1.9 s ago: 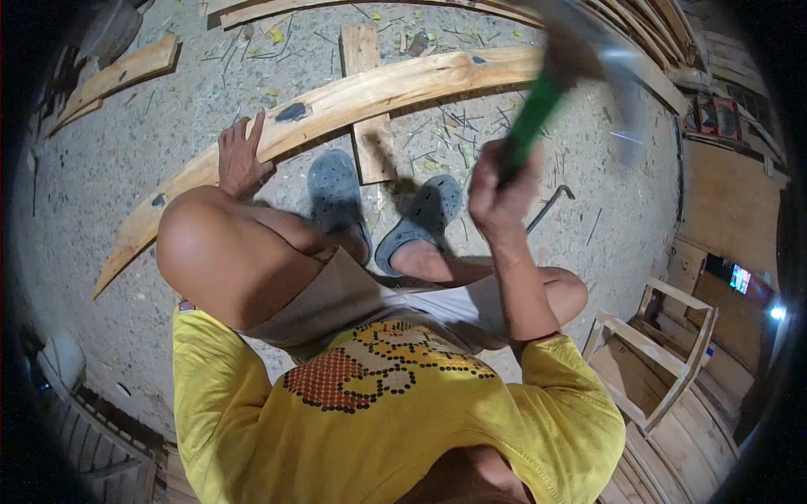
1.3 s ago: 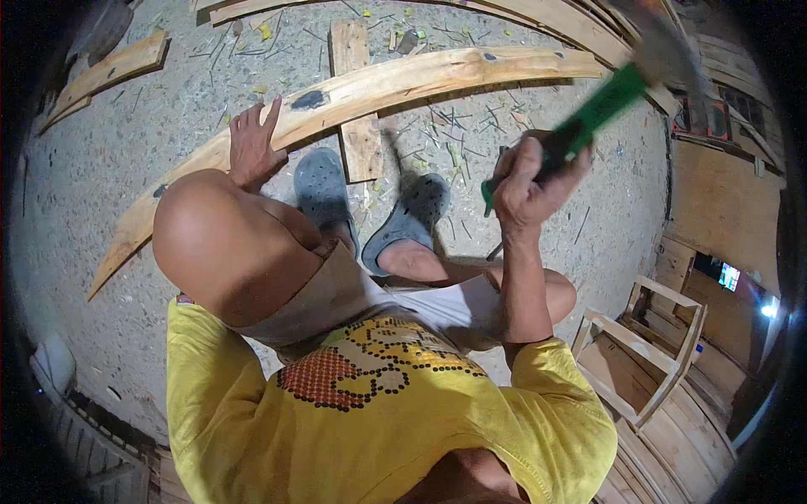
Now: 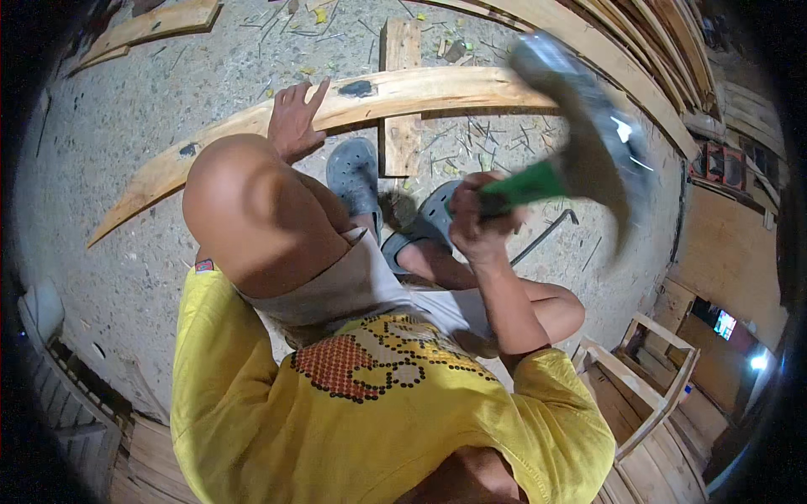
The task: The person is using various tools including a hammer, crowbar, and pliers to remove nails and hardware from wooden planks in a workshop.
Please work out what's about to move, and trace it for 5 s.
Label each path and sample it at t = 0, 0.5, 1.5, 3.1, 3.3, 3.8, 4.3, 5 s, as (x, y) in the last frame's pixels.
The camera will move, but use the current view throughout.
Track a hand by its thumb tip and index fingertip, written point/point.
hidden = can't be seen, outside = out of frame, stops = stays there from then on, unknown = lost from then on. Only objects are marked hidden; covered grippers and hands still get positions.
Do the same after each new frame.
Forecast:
green-handled claw hammer: (542, 183) (434, 147) (325, 155) (484, 217) stops
dark metal crowbar: (542, 237) (542, 237) (542, 237) (545, 234) (542, 241) (514, 234) (554, 238) (557, 149)
long wooden plank with a tapered broken end: (359, 98) (351, 101) (294, 116) (379, 73) (378, 110) (318, 116) (361, 106) (369, 118)
left hand: (320, 130)/(328, 77) (322, 128)/(332, 77) (240, 143)/(227, 115) (297, 63)/(269, 78) (271, 82)/(247, 99) (244, 143)/(233, 145) (249, 60)/(241, 65) (286, 86)/(284, 90)
right hand: (468, 189)/(506, 167) (423, 187)/(436, 153) (338, 196)/(321, 159) (511, 234)/(519, 238) (508, 240)/(516, 244) (507, 255)/(511, 254) (525, 222)/(524, 225) (607, 188)/(611, 179)

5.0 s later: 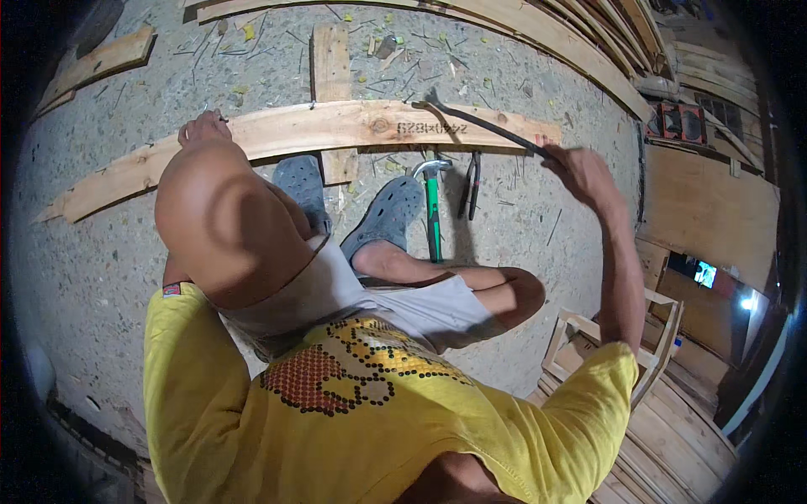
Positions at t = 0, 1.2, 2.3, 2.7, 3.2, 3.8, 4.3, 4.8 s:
dark metal crowbar: (494, 129) (475, 148) (396, 137) (298, 152) (223, 118) (179, 150) (155, 171) (125, 140)
long wooden plank with a tapered broken end: (303, 129) (282, 123) (270, 121) (245, 127) (238, 133) (205, 116) (192, 141) (225, 121)
left hand: (217, 111)/(217, 115) (218, 102)/(216, 104) (230, 92)/(227, 95) (208, 100)/(203, 91) (221, 118)/(200, 100) (228, 104)/(208, 87) (211, 108)/(203, 118) (215, 120)/(218, 128)
right hand: (551, 159)/(555, 149) (519, 184)/(524, 187) (456, 176)/(453, 159) (393, 171)/(386, 154) (324, 93)/(330, 82) (359, 168)/(351, 146) (304, 111)/(309, 99) (206, 74)/(217, 62)

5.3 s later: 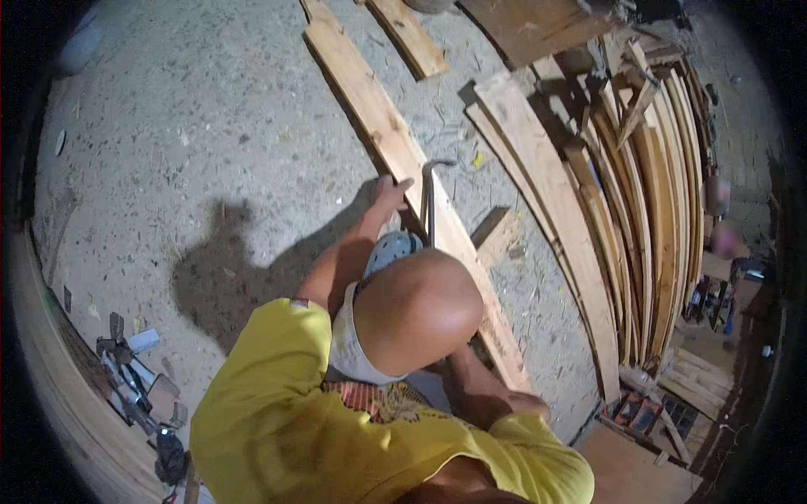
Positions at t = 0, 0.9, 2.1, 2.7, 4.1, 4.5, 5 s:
dark metal crowbar: (430, 214) (410, 98) (512, 266) (485, 206) (466, 215) (438, 160) (420, 159)
long wooden plank with a tapered broken end: (431, 208) (420, 192) (453, 228) (445, 227) (438, 224) (428, 217) (420, 216)
left hand: (411, 180)/(398, 181) (413, 184)/(399, 185) (372, 190)/(370, 192) (395, 165)/(390, 165) (405, 172)/(390, 176) (394, 171)/(375, 171) (391, 174)/(376, 173)
right hand: (432, 268)/(434, 250) (440, 115)/(443, 116) (514, 312)/(518, 297) (520, 228)/(516, 221) (462, 295)/(472, 273) (478, 182)/(482, 177) (469, 183)/(465, 171)

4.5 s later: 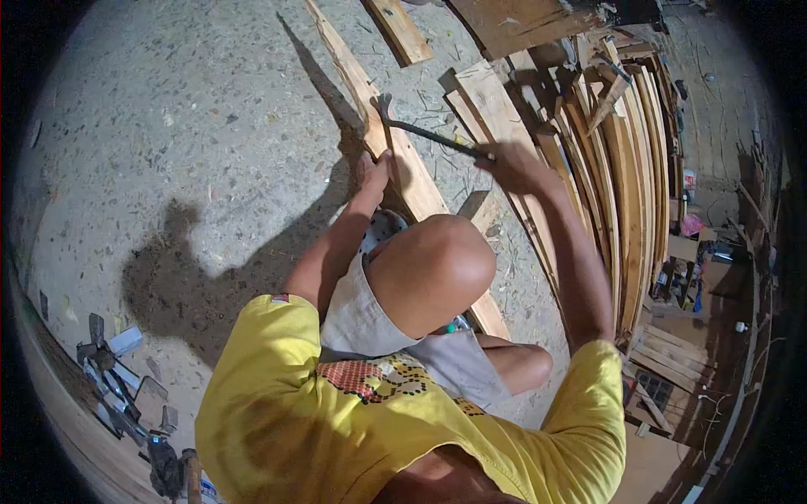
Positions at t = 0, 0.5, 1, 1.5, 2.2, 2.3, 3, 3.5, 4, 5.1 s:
dark metal crowbar: (441, 140) (421, 139) (415, 176) (462, 232) (585, 239) hidden hidden hidden hidden hidden
long wooden plank with a tapered broken end: (422, 195) (412, 194) (421, 206) (453, 247) (594, 286) (634, 304) outside outside outside hidden
left hand: (388, 151)/(367, 151) (385, 154)/(368, 153) (381, 162)/(376, 161) (376, 148)/(368, 132) (544, 55)/(525, 66) (633, 95)/(608, 91) (701, 438)/(695, 436) outside outside outside
right hand: (478, 162)/(480, 158) (466, 163)/(462, 152) (430, 227)/(429, 210) (448, 258)/(442, 249) (576, 262)/(581, 256) (612, 291)/(618, 287) outside outside unknown

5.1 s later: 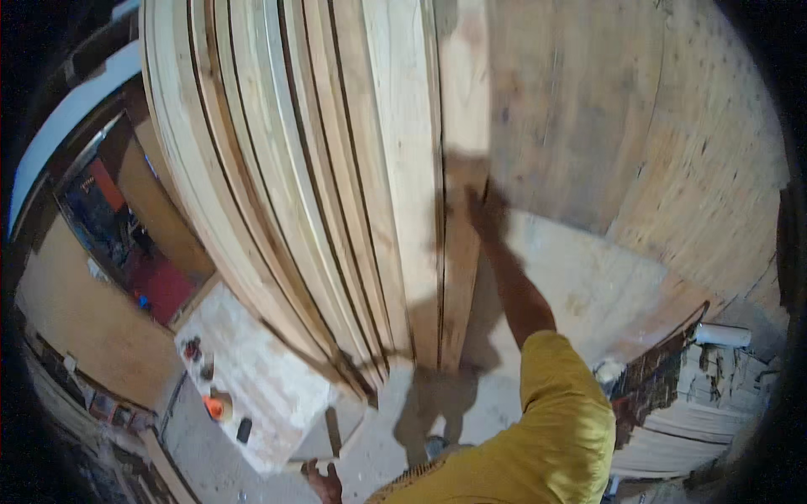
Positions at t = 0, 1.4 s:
long wooden plank with a tapered broken end: (465, 176) (404, 247)
left hand: (332, 459)/(319, 455) outside
right hand: (484, 190)/(497, 182) (496, 372)/(495, 368)

